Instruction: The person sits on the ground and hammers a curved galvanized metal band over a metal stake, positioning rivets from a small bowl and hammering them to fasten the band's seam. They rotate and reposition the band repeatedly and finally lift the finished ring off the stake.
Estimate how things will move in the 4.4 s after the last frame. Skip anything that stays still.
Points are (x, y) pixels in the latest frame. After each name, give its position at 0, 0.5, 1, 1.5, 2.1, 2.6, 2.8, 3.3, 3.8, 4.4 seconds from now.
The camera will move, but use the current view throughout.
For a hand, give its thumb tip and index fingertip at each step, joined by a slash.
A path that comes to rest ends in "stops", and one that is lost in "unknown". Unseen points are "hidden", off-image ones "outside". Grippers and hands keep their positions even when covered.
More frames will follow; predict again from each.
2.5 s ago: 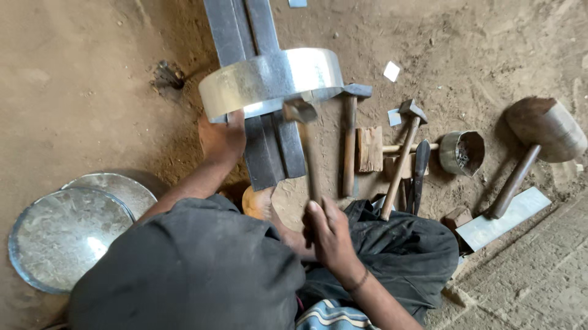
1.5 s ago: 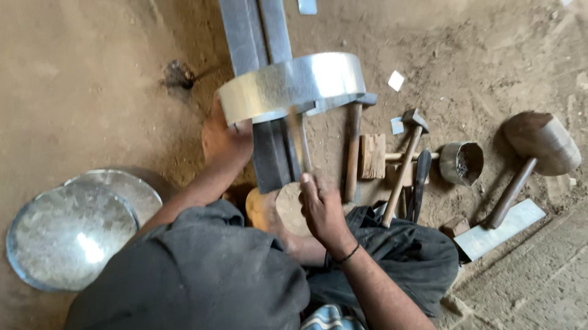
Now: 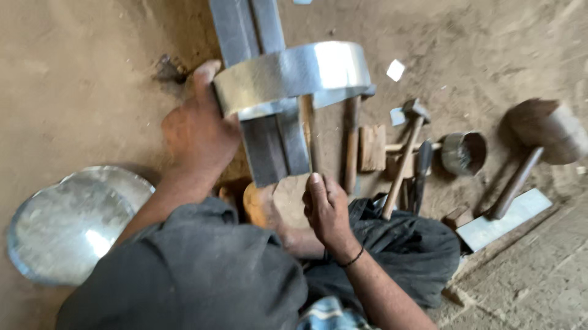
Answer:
curved galvanized metal band: (292, 79) (290, 81) (294, 79) (267, 77) (264, 69) (245, 70) (241, 67) (214, 87) (218, 85) (314, 55)
small wooden-handled hammer: (311, 151) (304, 154) (302, 141) (418, 203) hidden hidden hidden hidden hidden hidden
small metal bowl of rivets and washers: (463, 153) (463, 153) (463, 153) (463, 153) (463, 153) (463, 153) (463, 153) (461, 152) (448, 132) (320, 145)
short dark metal punch: hidden hidden hidden hidden hidden hidden hidden hidden (430, 140) (382, 122)
left hand: (239, 106)/(212, 63) (242, 106)/(211, 61) (241, 107)/(218, 64) (212, 108)/(184, 60) (209, 93)/(188, 54) (192, 97)/(173, 64) (199, 101)/(191, 83) (190, 119)/(187, 104) (207, 105)/(202, 95) (269, 73)/(270, 68)
right hand: (312, 174)/(308, 190) (307, 182)/(305, 199) (305, 165)/(304, 181) (416, 251)/(421, 255) (403, 305)/(394, 311) (447, 301)/(432, 297) (500, 251)/(495, 247) (468, 165)/(446, 167) (438, 147)/(440, 143) (340, 160)/(345, 152)

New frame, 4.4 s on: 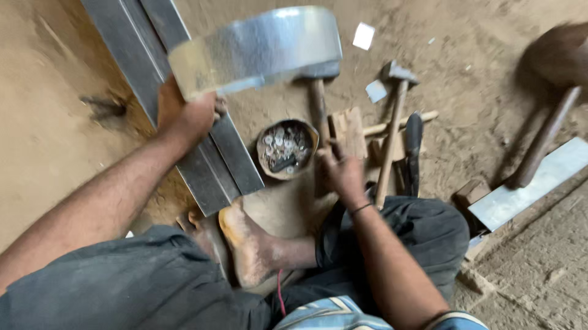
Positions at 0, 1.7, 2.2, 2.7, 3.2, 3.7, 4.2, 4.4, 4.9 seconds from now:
curved galvanized metal band: (255, 50) hidden hidden hidden (166, 93) (148, 81) (118, 78) (120, 69) (133, 85)
left hand: (210, 84)/(211, 77) (190, 72)/(209, 86) unknown
right hand: (321, 153)/(327, 142) (288, 161)/(284, 156) (308, 143)/(310, 141) (277, 146)/(281, 143) (221, 167)/(221, 159) (249, 185)/(246, 169) (314, 165)/(330, 162) (334, 150)/(344, 147) (373, 106)/(376, 102)

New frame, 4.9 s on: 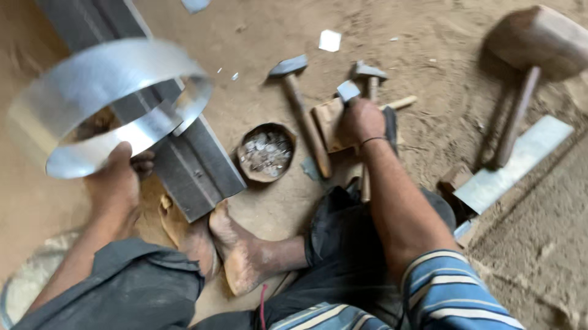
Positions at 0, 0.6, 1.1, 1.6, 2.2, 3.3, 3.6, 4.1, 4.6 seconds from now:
curved galvanized metal band: (110, 105) (140, 113) (157, 93) (228, 68) (186, 90) (193, 91) (199, 86) (208, 94) (199, 102)
short dark metal punch: (304, 126) (266, 152) (266, 168) stops
left hand: (128, 142)/(133, 137) (139, 141)/(148, 147) (134, 123)/(133, 116) (178, 84)/(172, 87) (166, 118)/(135, 109) (177, 128)/(175, 130) (161, 127)/(119, 104) (157, 143)/(160, 141) (152, 145)/(166, 147)
right hand: (349, 105)/(351, 102) (279, 159)/(283, 153) (324, 170)/(331, 166) (282, 141)/(285, 136) (319, 162)/(322, 160) (315, 135)/(317, 132) (235, 99)/(238, 99) (235, 108)/(234, 112) (232, 110)/(229, 113)

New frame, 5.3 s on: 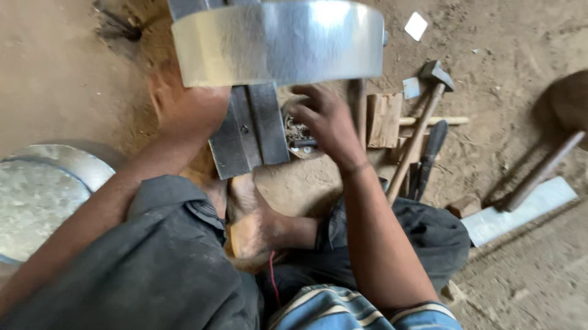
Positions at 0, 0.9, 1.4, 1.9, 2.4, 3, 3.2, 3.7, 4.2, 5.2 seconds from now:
curved galvanized metal band: (277, 43) (257, 37) (300, 37) (295, 32) (293, 30) (292, 17) (295, 8) (285, 6) (272, 23) (273, 29)
left hand: (229, 72)/(214, 40) (218, 65)/(197, 29) (238, 59)/(200, 11) (241, 60)/(217, 15) (241, 63)/(182, 22) (236, 61)/(216, 35) (238, 57)/(226, 29) (237, 55)/(213, 25) (227, 51)/(181, 24) (230, 49)/(189, 19)
right hand: (298, 105)/(297, 92) (342, 160)/(355, 158) (322, 143)/(342, 143) (299, 53)/(312, 56) (323, 72)/(308, 58) (308, 62)/(281, 58) (299, 54)/(277, 46) (308, 60)/(278, 42) (360, 155)/(356, 144) (324, 115)/(326, 108)

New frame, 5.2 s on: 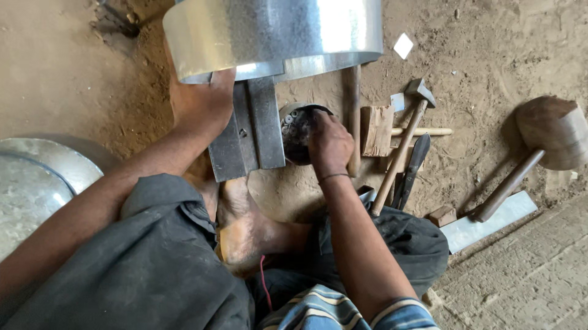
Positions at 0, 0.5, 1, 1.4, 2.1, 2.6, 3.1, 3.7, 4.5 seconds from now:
curved galvanized metal band: (273, 37) (281, 39) (280, 38) (263, 42) (246, 48) (252, 43) (264, 41) (265, 36) (268, 36)
cross-peen hammer with thick wooden handle: (353, 108) (353, 108) (353, 108) (353, 108) (353, 108) (353, 108) (353, 108) (353, 108) (350, 170)
small dark metal nut: hidden hidden (247, 133) hidden hidden hidden (255, 73) (248, 115) (248, 115)
left hand: (230, 53)/(190, 20) (213, 58)/(178, 18) (215, 63)/(211, 65) (196, 66)/(204, 54) (194, 62)/(206, 62) (200, 61)/(210, 57) (202, 64)/(211, 58) (206, 68)/(213, 61) (209, 65)/(218, 50)
right hand: (315, 123)/(317, 117) (312, 152)/(313, 145) (254, 138)/(253, 132) (262, 82)/(267, 80) (258, 132)/(259, 121) (263, 126)/(266, 123) (252, 76)/(270, 66) (356, 107)/(366, 101) (335, 183)/(331, 186)

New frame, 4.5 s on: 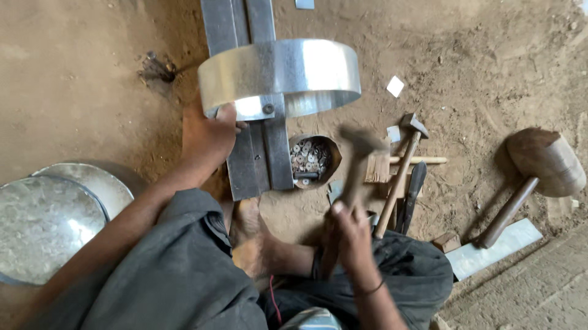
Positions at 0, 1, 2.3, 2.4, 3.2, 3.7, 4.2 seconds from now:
curved galvanized metal band: (279, 79) (291, 85) (288, 85) (289, 84) (287, 88) (290, 88) (293, 89)
cross-peen hammer with thick wooden handle: (350, 188) (300, 151) (306, 161) (312, 166) (304, 157) (305, 155) (311, 157)
left hand: (230, 102)/(238, 90) (231, 114)/(217, 76) (232, 108)/(210, 73) (236, 112)/(219, 79) (231, 106)/(217, 76) (243, 104)/(237, 86) (242, 111)/(233, 98)
right hand: (339, 205)/(335, 208) (297, 162)/(303, 175) (301, 183)/(300, 190) (303, 177)/(303, 186) (303, 154)/(297, 168) (303, 154)/(301, 172) (314, 163)/(309, 178)

